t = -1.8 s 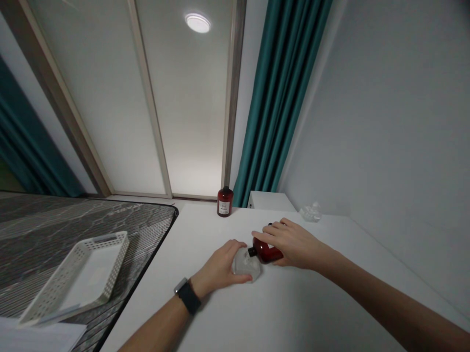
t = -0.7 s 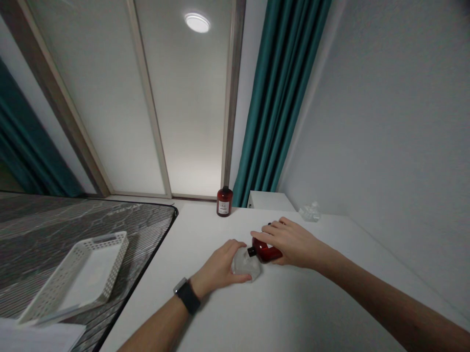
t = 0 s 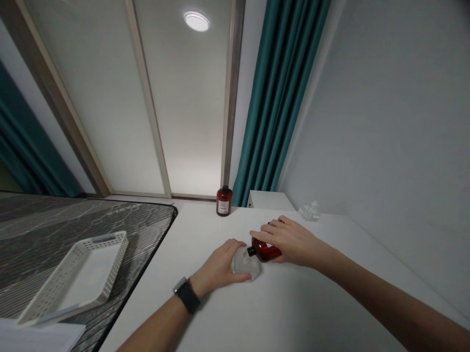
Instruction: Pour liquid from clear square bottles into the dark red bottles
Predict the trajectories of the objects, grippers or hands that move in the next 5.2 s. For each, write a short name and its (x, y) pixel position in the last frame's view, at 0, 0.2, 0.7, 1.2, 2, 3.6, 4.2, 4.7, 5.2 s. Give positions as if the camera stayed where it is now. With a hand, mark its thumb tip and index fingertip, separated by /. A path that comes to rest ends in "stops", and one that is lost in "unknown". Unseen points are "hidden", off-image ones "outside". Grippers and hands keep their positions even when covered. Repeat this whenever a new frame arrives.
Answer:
dark red bottle with white label: (266, 248) (266, 249) (265, 250) (271, 233) (252, 225) hidden hidden (247, 217) (247, 217)
clear square bottle: (246, 263) (246, 263) (244, 262) (242, 259) (228, 251) (229, 250) (230, 250) (236, 248) (237, 247)
left hand: (249, 279)/(248, 249) (249, 279)/(248, 248) (247, 277)/(248, 249) (244, 274)/(244, 247) (229, 263)/(227, 242) (232, 261)/(227, 242) (232, 261)/(228, 242) (239, 257)/(234, 235) (238, 258)/(236, 233)
right hand: (271, 257)/(252, 237) (270, 261)/(252, 236) (270, 267)/(254, 232) (268, 250)/(265, 219) (247, 228)/(256, 204) unknown

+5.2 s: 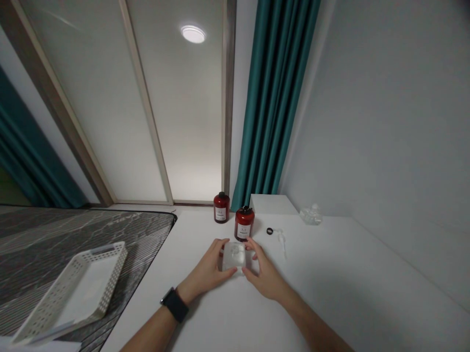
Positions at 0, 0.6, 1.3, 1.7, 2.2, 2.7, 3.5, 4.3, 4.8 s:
clear square bottle: (234, 257) (238, 258) (238, 258) (239, 258) (240, 260) (241, 262) stops
white pump top with tube: (281, 238) (281, 238) (281, 232) (284, 229) (263, 241) (263, 234) (243, 247) stops
left hand: (235, 269)/(233, 242) (233, 270)/(234, 243) (235, 268)/(235, 244) (235, 268)/(235, 244) (235, 271)/(236, 245) (237, 274)/(238, 247) (238, 274)/(239, 247) (239, 273)/(238, 245) (239, 269)/(241, 253)
right hand: (246, 269)/(247, 237) (276, 241)/(270, 232) (279, 235)/(280, 234) (282, 232)/(281, 231) (264, 235)/(262, 235) (265, 234)/(270, 235) (244, 255)/(245, 248) (246, 256)/(244, 249) (244, 259)/(247, 237)

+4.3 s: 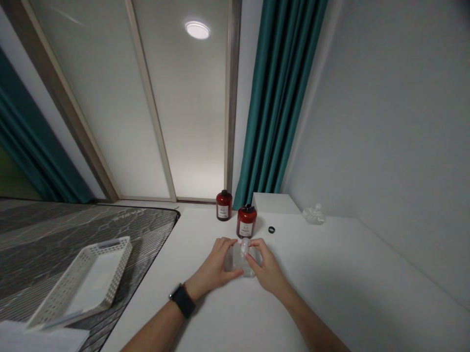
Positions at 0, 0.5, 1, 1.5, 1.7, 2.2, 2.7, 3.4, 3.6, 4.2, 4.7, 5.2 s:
left hand: (241, 271)/(240, 243) (240, 267)/(243, 251) stops
right hand: (247, 254)/(246, 247) (246, 257)/(249, 235) (247, 254)/(249, 233) (247, 254)/(251, 232) (247, 254)/(251, 232) (247, 255)/(249, 233) (247, 255)/(249, 235) (247, 255)/(251, 232) (248, 255)/(252, 232) (246, 254)/(249, 231) (245, 255)/(251, 228) (245, 275)/(253, 231)

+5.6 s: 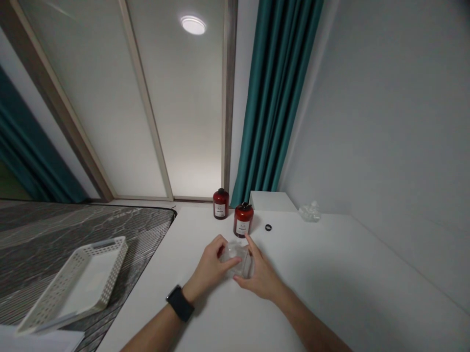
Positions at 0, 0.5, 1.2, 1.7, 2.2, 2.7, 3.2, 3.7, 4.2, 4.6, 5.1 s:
left hand: (238, 255)/(228, 256) (238, 255)/(228, 258) (241, 260)/(230, 257) (240, 259)/(230, 261) (236, 263)/(234, 257) (234, 271)/(238, 252) (235, 270)/(238, 252) (235, 274)/(236, 247) (234, 278)/(237, 248) stops
right hand: (236, 280)/(245, 232) (235, 282)/(244, 233) (236, 282)/(245, 233) (236, 285)/(244, 232) (239, 280)/(247, 231) (243, 272)/(247, 231) (243, 269)/(242, 249) (243, 270)/(242, 246) (243, 273)/(242, 237) (241, 257)/(237, 239) (244, 259)/(241, 238)

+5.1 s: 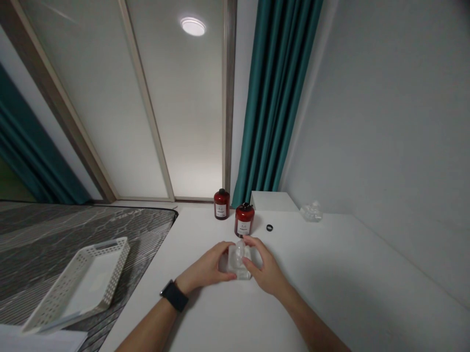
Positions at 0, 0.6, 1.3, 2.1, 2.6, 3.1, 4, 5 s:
clear square bottle: (239, 263) (241, 256) (241, 253) (255, 257) (293, 250) (315, 246) (323, 240) (321, 220)
white pump top with tube: (240, 249) (242, 247) (243, 242) (256, 248) (294, 242) (317, 237) (327, 233) (323, 214)
left hand: (235, 278)/(239, 248) (237, 273)/(237, 243) (238, 270)/(236, 237) (253, 274)/(249, 242) (293, 265)/(289, 238) (319, 260)/(312, 238) (312, 254)/(313, 234) (309, 250)/(313, 237)
right hand: (245, 259)/(242, 238) (244, 273)/(248, 232) (244, 269)/(244, 236) (260, 275)/(254, 240) (297, 265)/(293, 236) (320, 259)/(315, 236) (315, 244)/(324, 230) (318, 224)/(325, 213)

